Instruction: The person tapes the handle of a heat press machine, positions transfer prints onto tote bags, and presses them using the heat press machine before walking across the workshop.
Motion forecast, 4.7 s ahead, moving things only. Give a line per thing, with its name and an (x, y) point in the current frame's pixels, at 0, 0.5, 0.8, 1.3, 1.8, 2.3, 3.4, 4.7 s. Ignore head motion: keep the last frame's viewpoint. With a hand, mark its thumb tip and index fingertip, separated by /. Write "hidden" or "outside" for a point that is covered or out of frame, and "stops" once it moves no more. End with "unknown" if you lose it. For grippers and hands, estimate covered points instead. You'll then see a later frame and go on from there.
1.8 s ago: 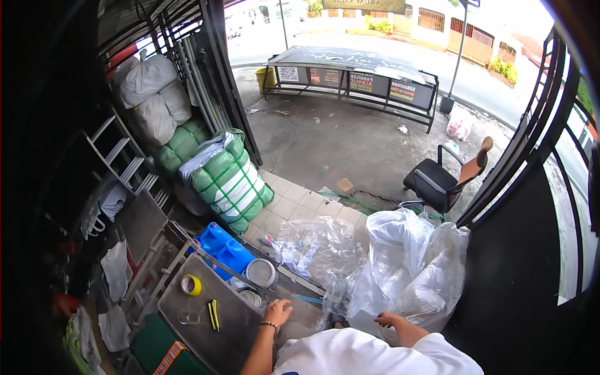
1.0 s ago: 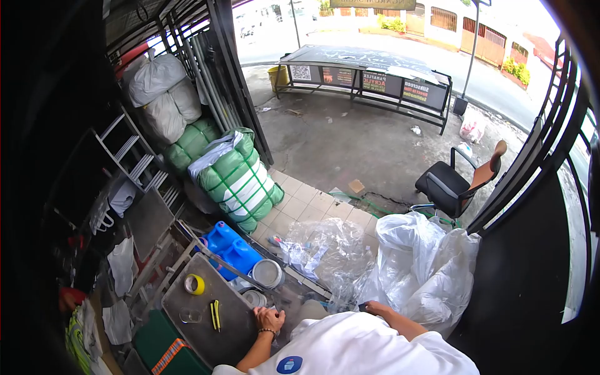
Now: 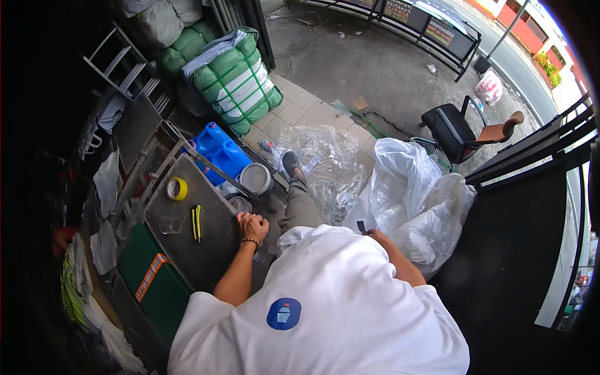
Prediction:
left hand: (265, 217)/(261, 221) (264, 217)/(260, 221) (266, 218)/(261, 221) (234, 178)/(231, 180) (234, 174)/(231, 176) (235, 175)/(232, 179) (236, 178)/(232, 180) (246, 184)/(244, 184)
right hand: (361, 238)/(362, 235) (361, 236)/(362, 233) (355, 227)/(360, 227) (337, 164)/(340, 168) (342, 152)/(345, 157) (332, 161)/(334, 166) (333, 157)/(336, 163) (341, 281)/(337, 284)

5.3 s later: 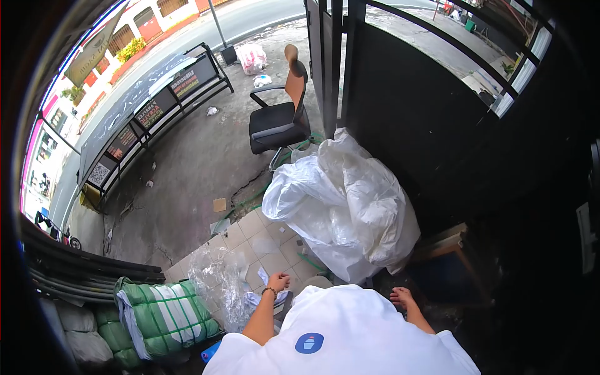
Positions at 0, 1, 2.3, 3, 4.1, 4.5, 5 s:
left hand: (288, 276)/(288, 275) (288, 273)/(288, 274) (396, 275)/(394, 275) (428, 288)/(426, 286) (467, 314)/(465, 313) (470, 315)/(468, 314) (468, 325)/(466, 324)
right hand: (392, 287)/(391, 288) (404, 304)/(403, 305) (410, 352)/(405, 351) outside/(389, 374) outside (418, 374)/(415, 373) outside

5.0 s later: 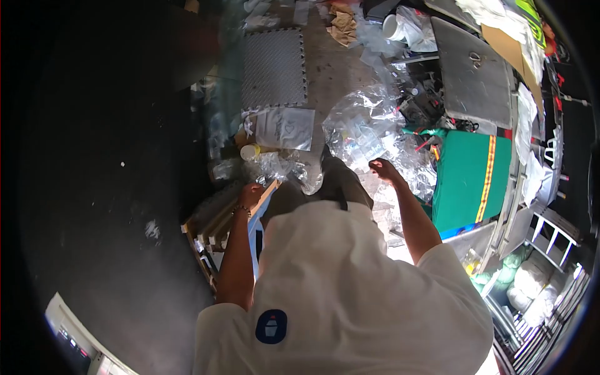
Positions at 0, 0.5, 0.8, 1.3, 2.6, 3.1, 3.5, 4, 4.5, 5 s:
flat translucent white plastic packet: (285, 128) (285, 128) (285, 130) (313, 100) outside hidden hidden hidden hidden hidden
left hand: (262, 186)/(263, 186) (309, 148)/(301, 147) (310, 141)/(302, 139) (317, 118)/(313, 117) (221, 22)/(221, 26) outside outside outside outside unknown
right hand: (368, 163)/(368, 163) (355, 140)/(358, 135) (355, 131)/(358, 126) (349, 125)/(353, 126) outside outside outside outside outside unknown

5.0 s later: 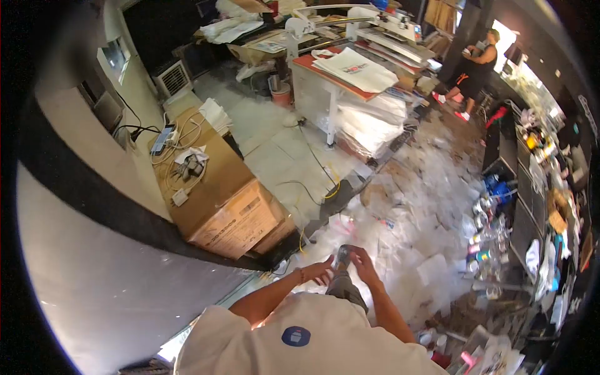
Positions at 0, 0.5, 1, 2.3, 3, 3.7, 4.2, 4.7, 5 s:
left hand: (331, 256)/(335, 273) (369, 161)/(367, 176) (329, 166)/(323, 170) (335, 299)/(335, 303) (392, 351)/(393, 351) (367, 371)/(371, 367) outside outside outside
right hand: (352, 254)/(352, 247) (367, 154)/(350, 166) (355, 162)/(354, 164) (351, 203)/(354, 206) (211, 214)/(198, 200) (252, 310)/(250, 310) (250, 333)/(248, 332) outside (222, 374)/(222, 369)

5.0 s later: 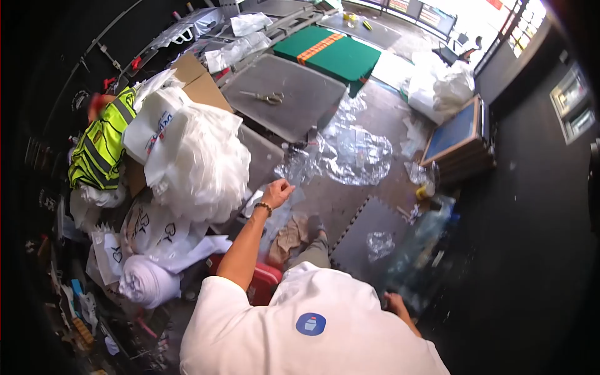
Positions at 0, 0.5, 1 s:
left hand: (294, 186)/(287, 190) (292, 111)/(287, 106) (283, 92)/(276, 91)
right hand: (382, 293)/(382, 295) (395, 224)/(394, 229) (388, 172)/(390, 177)

